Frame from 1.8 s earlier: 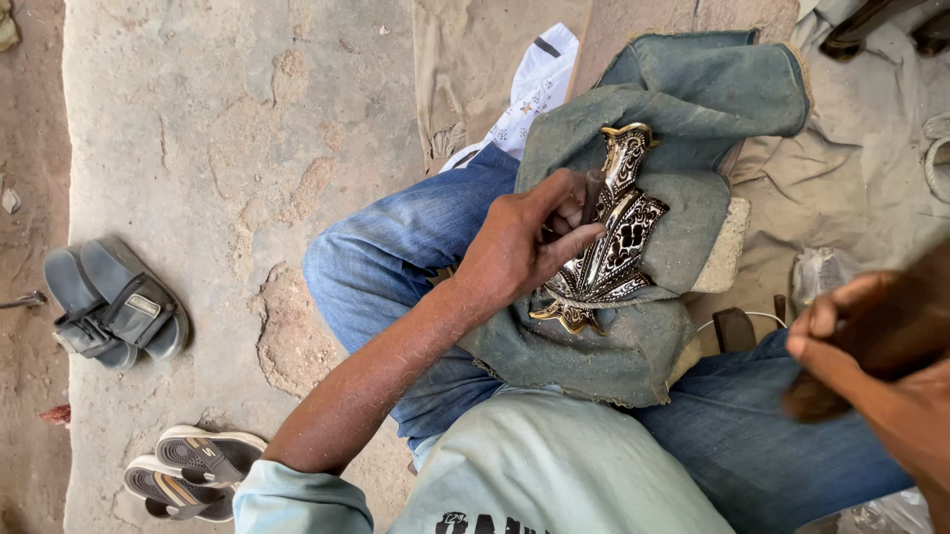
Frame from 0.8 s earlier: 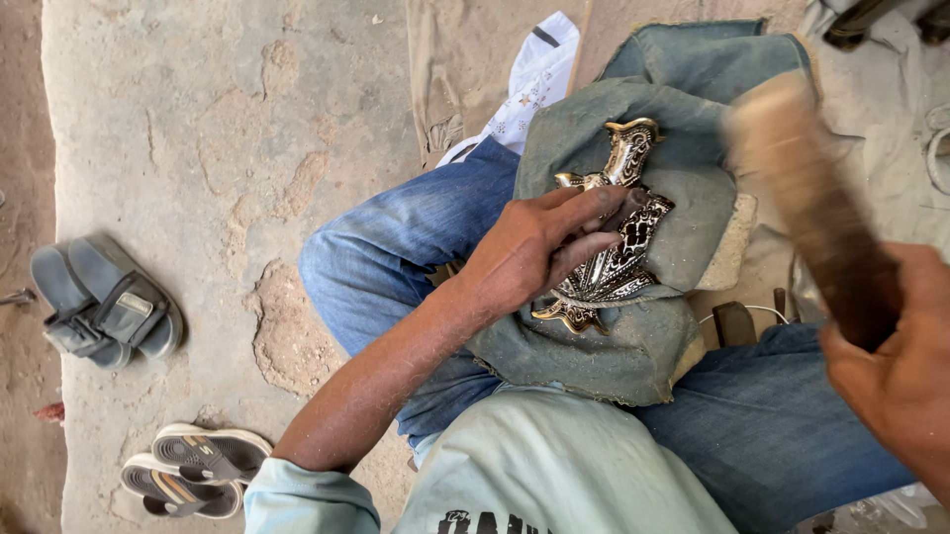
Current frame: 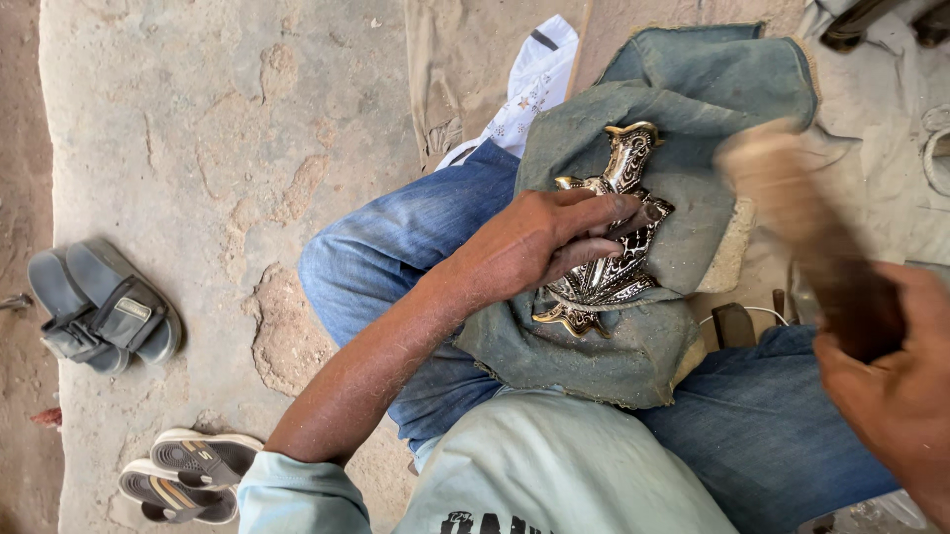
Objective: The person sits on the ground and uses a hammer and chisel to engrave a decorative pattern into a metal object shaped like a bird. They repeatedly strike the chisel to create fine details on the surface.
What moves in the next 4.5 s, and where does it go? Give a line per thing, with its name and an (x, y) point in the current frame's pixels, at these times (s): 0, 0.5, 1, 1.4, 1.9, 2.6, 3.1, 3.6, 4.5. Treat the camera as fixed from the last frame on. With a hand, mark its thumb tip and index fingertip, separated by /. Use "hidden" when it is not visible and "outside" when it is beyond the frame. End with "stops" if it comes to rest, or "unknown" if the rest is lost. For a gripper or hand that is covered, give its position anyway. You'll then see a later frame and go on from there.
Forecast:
wooden mallet stick: (813, 245) (903, 260) (841, 280) (941, 298) (921, 301) (893, 399) (892, 343) (907, 245) (832, 174)
small metal chisel: (634, 221) (644, 225) (654, 233) (653, 235) (649, 216) (573, 196) (607, 186) (647, 187) (641, 175)
left hand: (622, 252)/(646, 200) (625, 258)/(652, 210) (628, 262)/(660, 217) (633, 263)/(666, 215) (627, 250)/(654, 197) (588, 231)/(586, 176) (609, 224)/(616, 171) (634, 221)/(654, 162) (631, 213)/(645, 153)
right hand: (838, 323)/(866, 286) (838, 353)/(884, 302) (855, 353)/(875, 321) (845, 362)/(881, 316) (803, 357)/(835, 330) (779, 382)/(833, 357) (777, 363)/(805, 333) (828, 330)/(860, 326) (895, 259)/(897, 217)

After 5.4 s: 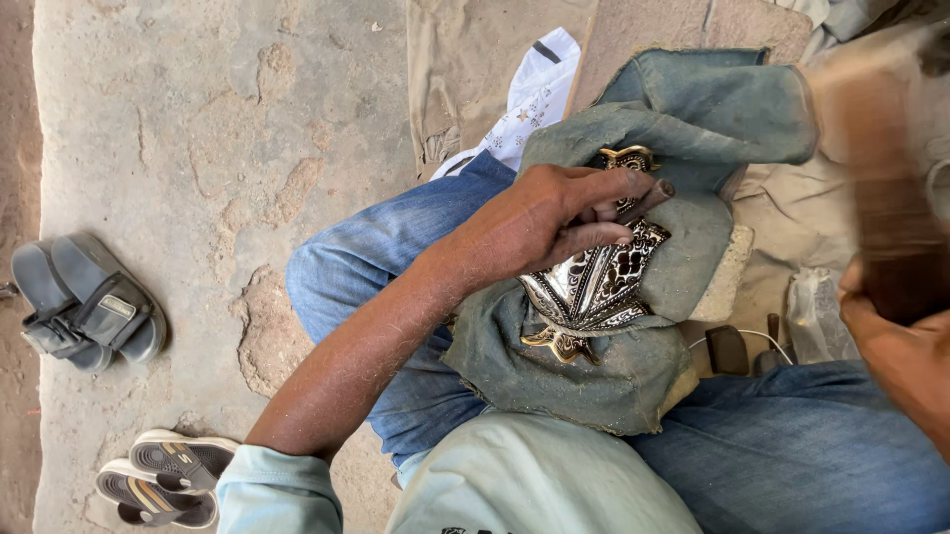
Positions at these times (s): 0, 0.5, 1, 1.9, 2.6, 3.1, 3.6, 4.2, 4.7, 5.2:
wooden mallet stick: (883, 200) (921, 223) (905, 337) (884, 209) (793, 202) (771, 221) (767, 223) (732, 227) (833, 205) (747, 221)
small metal chisel: (646, 203) (655, 208) (646, 183) (668, 215) (645, 204) (621, 215) (622, 211) (631, 216) (636, 216) (627, 216)
left hand: (631, 239)/(655, 179) (635, 244)/(666, 192) (634, 229)/(656, 172) (653, 251)/(670, 202) (643, 239)/(656, 179) (625, 252)/(614, 211) (624, 251)/(626, 199) (625, 251)/(630, 202) (629, 249)/(639, 199) (622, 246)/(631, 196)
right hand: (858, 315)/(870, 293) (855, 296)/(864, 308) (876, 309)/(886, 313) (827, 301)/(844, 282) (792, 296)/(805, 280) (807, 309)/(811, 312) (832, 290)/(835, 245) (798, 294)/(797, 259) (790, 290)/(789, 259) (817, 299)/(816, 266)

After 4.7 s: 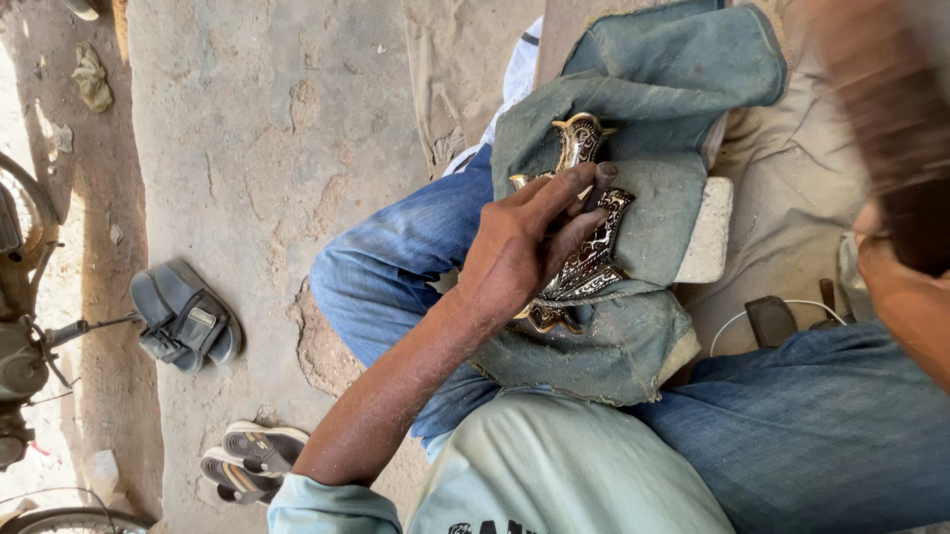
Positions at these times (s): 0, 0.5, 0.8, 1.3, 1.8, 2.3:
wooden mallet stick: (898, 126) (767, 168) (763, 206) (770, 204) (906, 253) (842, 228)
small metal chisel: (598, 188) (590, 190) (589, 195) (595, 194) (412, 192) hidden
left hand: (599, 223)/(596, 170) (592, 221)/(589, 169) (596, 223)/(595, 170) (598, 222)/(597, 168) (442, 217)/(413, 183) (443, 236)/(433, 203)
right hand: (859, 239)/(851, 202) (870, 244)/(865, 205) (856, 238)/(850, 199) (876, 236)/(879, 203) (845, 264)/(847, 223) (757, 294)/(784, 234)

